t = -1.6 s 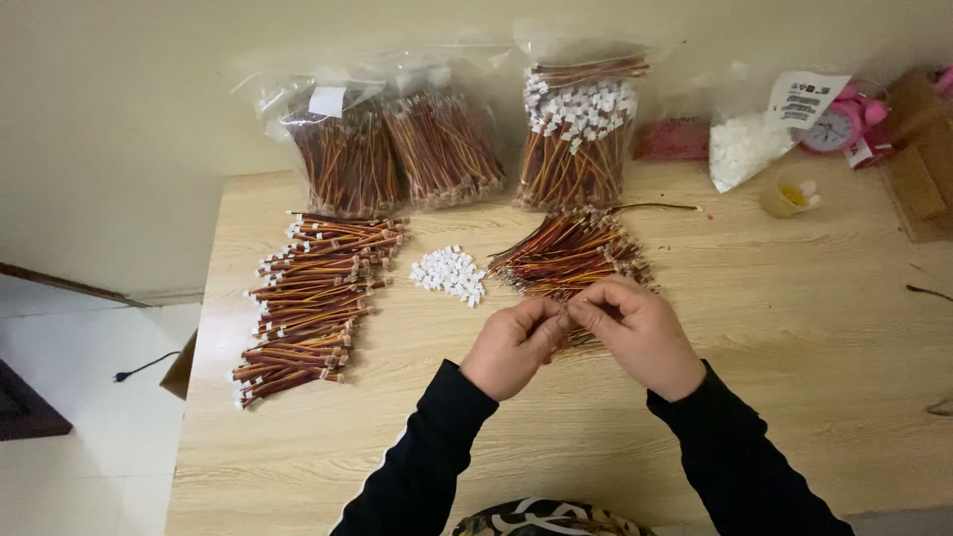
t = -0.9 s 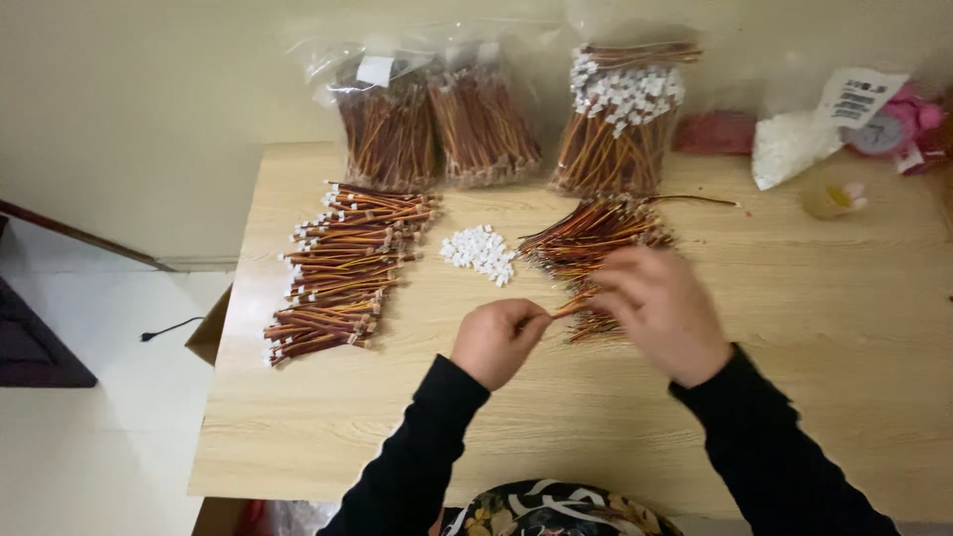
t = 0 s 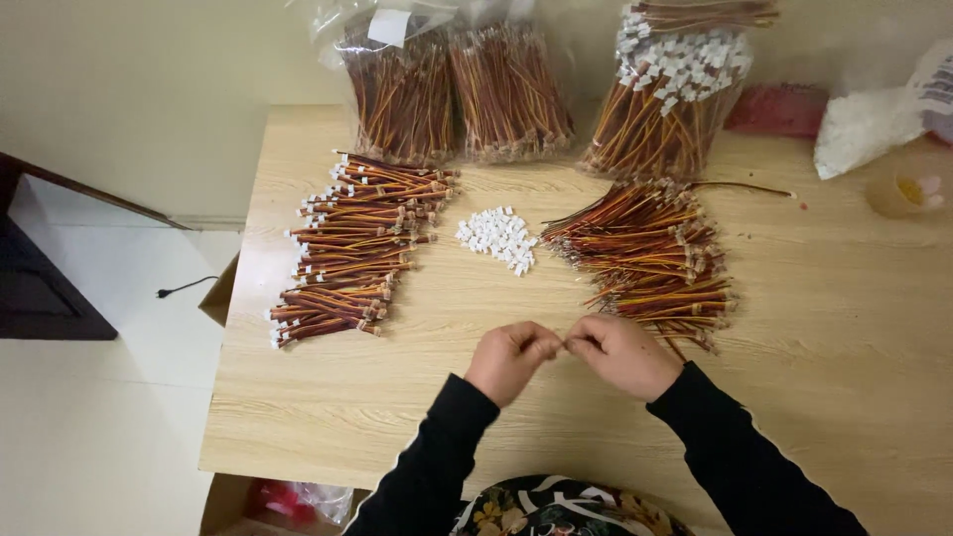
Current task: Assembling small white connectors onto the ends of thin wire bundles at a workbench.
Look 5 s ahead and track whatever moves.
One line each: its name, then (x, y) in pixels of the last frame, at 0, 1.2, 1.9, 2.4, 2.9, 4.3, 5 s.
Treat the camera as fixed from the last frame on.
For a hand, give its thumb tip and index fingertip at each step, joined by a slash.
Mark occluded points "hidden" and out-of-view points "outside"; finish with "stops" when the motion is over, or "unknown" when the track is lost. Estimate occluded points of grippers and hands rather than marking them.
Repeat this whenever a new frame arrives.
orange and brown wire bundle: (566, 344) (573, 297) (562, 318) (563, 322) (568, 328) (567, 320) (566, 319)
left hand: (559, 343)/(560, 344) (516, 273)/(512, 271) (534, 307)/(546, 298) (535, 316)/(546, 306) stops
right hand: (570, 349)/(571, 351) (582, 303)/(578, 306) (574, 323)/(577, 332) (571, 326)/(574, 335) (572, 334)/(582, 336) (572, 326)/(582, 331) (570, 327)/(580, 328)

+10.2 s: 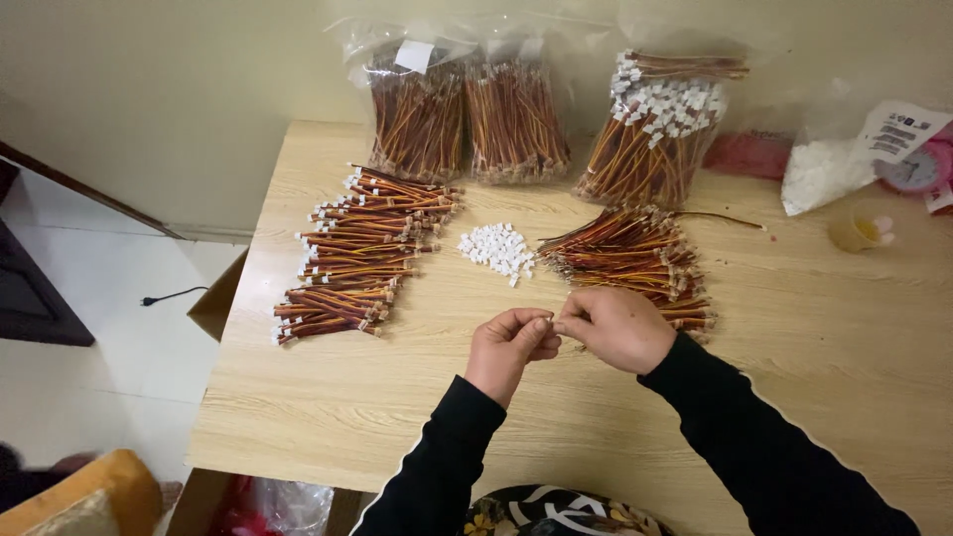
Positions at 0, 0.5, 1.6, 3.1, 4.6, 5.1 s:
orange and brown wire bundle: (554, 323) (553, 326) (561, 313) (567, 265) (542, 306) (529, 331)
left hand: (542, 323)/(548, 316) (540, 323)/(546, 315) (539, 315)/(546, 309) (548, 305)/(555, 303) (472, 332)/(477, 331) (461, 344)/(465, 347)
right hand: (556, 328)/(567, 331) (562, 329)/(570, 333) (563, 319)/(563, 320) (564, 301)/(577, 308) (705, 337)/(711, 332) (651, 288)/(656, 278)

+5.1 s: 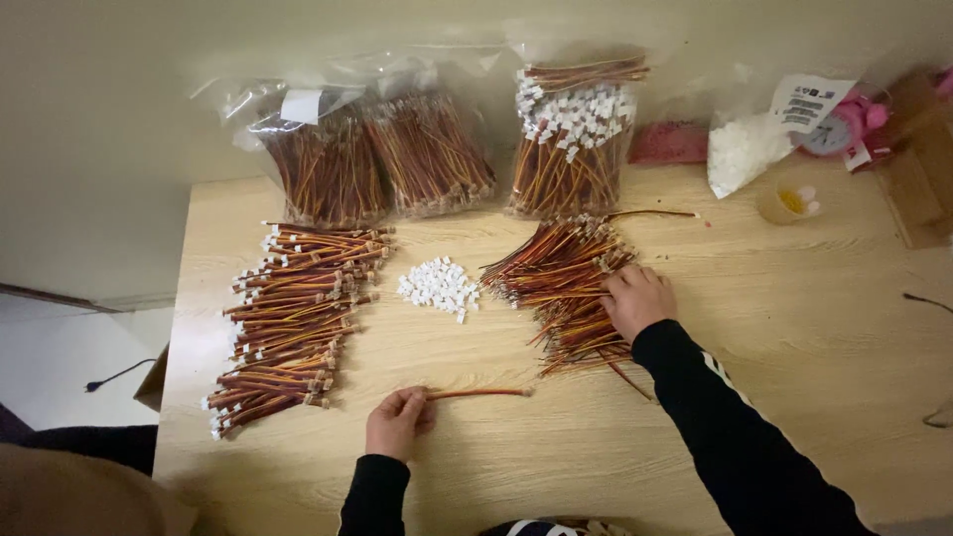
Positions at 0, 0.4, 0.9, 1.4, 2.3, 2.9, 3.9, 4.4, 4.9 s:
orange and brown wire bundle: (476, 392) (492, 422) stops
orange and brown wire bundle: hidden (572, 294) (570, 370) (551, 370) (534, 370) (550, 381) (524, 388) (518, 405) (511, 386)
left hand: (421, 393)/(426, 395) (442, 380)/(421, 356) (566, 383)/(570, 372) (506, 384)/(511, 381) (473, 384)/(479, 378) (545, 391)/(551, 387) (512, 396)/(516, 391) (502, 409)/(505, 411) (499, 386)/(505, 385)
right hand: (601, 299)/(605, 288) (611, 299)/(611, 298) (576, 373)/(565, 360) (602, 354)/(595, 363) (594, 354)/(587, 359) (560, 380)/(559, 390) (527, 387)/(525, 380) (523, 402)/(531, 402) (516, 390)/(521, 395)

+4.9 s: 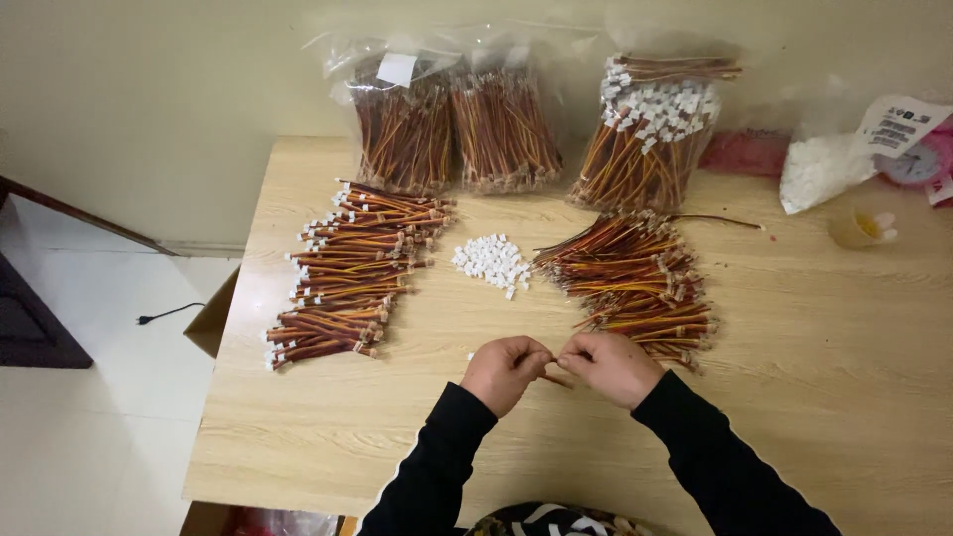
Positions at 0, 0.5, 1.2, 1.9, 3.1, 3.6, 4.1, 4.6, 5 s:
orange and brown wire bundle: (557, 359) (580, 339) (574, 334) (568, 348) (566, 366) stops
left hand: (545, 357)/(550, 358) (510, 309)/(513, 298) (519, 313)/(524, 309) (547, 344)/(555, 338) (538, 360)/(547, 347) stops
right hand: (562, 363)/(565, 369) (586, 342)/(589, 351) (580, 333)/(582, 340) (580, 351)/(584, 359) (582, 371)/(583, 377) (576, 374)/(580, 377) (576, 370)/(582, 373) (578, 370)/(588, 374) (575, 369)/(590, 374)

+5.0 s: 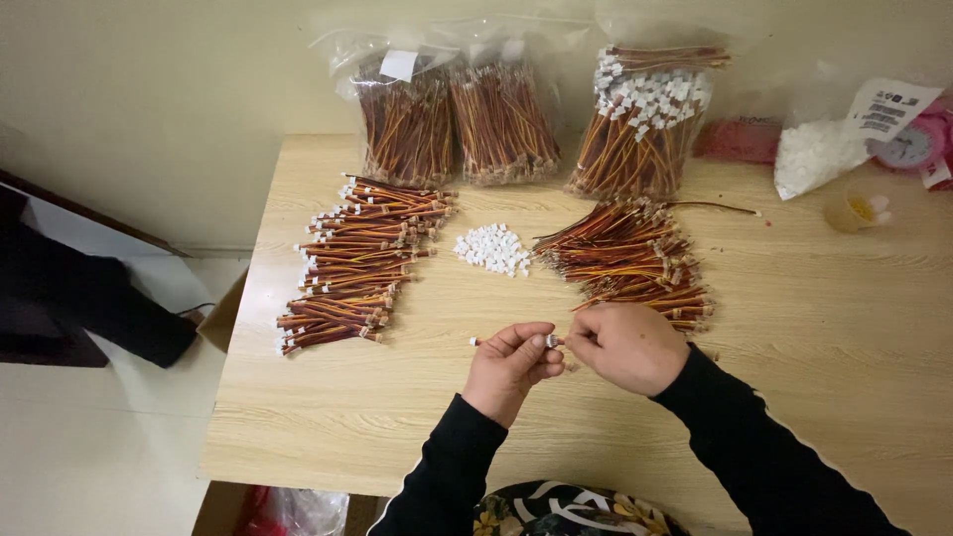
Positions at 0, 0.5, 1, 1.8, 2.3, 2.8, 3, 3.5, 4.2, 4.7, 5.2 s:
orange and brown wire bundle: (561, 341) (566, 337) (569, 338) (567, 334) (567, 337) (561, 332) (558, 330) (554, 326) (555, 324) (550, 319) (546, 310)
small white connector: (551, 339) (556, 337) (557, 336) (558, 333) (559, 335) (554, 330) (549, 328) (546, 326) (546, 321) (541, 318) (542, 310)
left hand: (542, 340)/(550, 329) (547, 337)/(552, 327) (551, 336)/(556, 326) (550, 333)/(556, 325) (552, 334)/(558, 327) (547, 330)/(553, 326) (545, 328)/(551, 323) (542, 326)/(548, 319) (540, 318)/(549, 314) (536, 315)/(543, 310) (535, 308)/(542, 303)
right hand: (570, 343)/(584, 348) (578, 335)/(591, 341) (574, 336)/(584, 341) (575, 330)/(581, 335) (576, 337)/(575, 334) (568, 334)/(572, 335) (565, 333)/(572, 336) (559, 326)/(566, 332) (564, 325)/(570, 334) (551, 316)/(565, 324) (546, 308)/(559, 317)

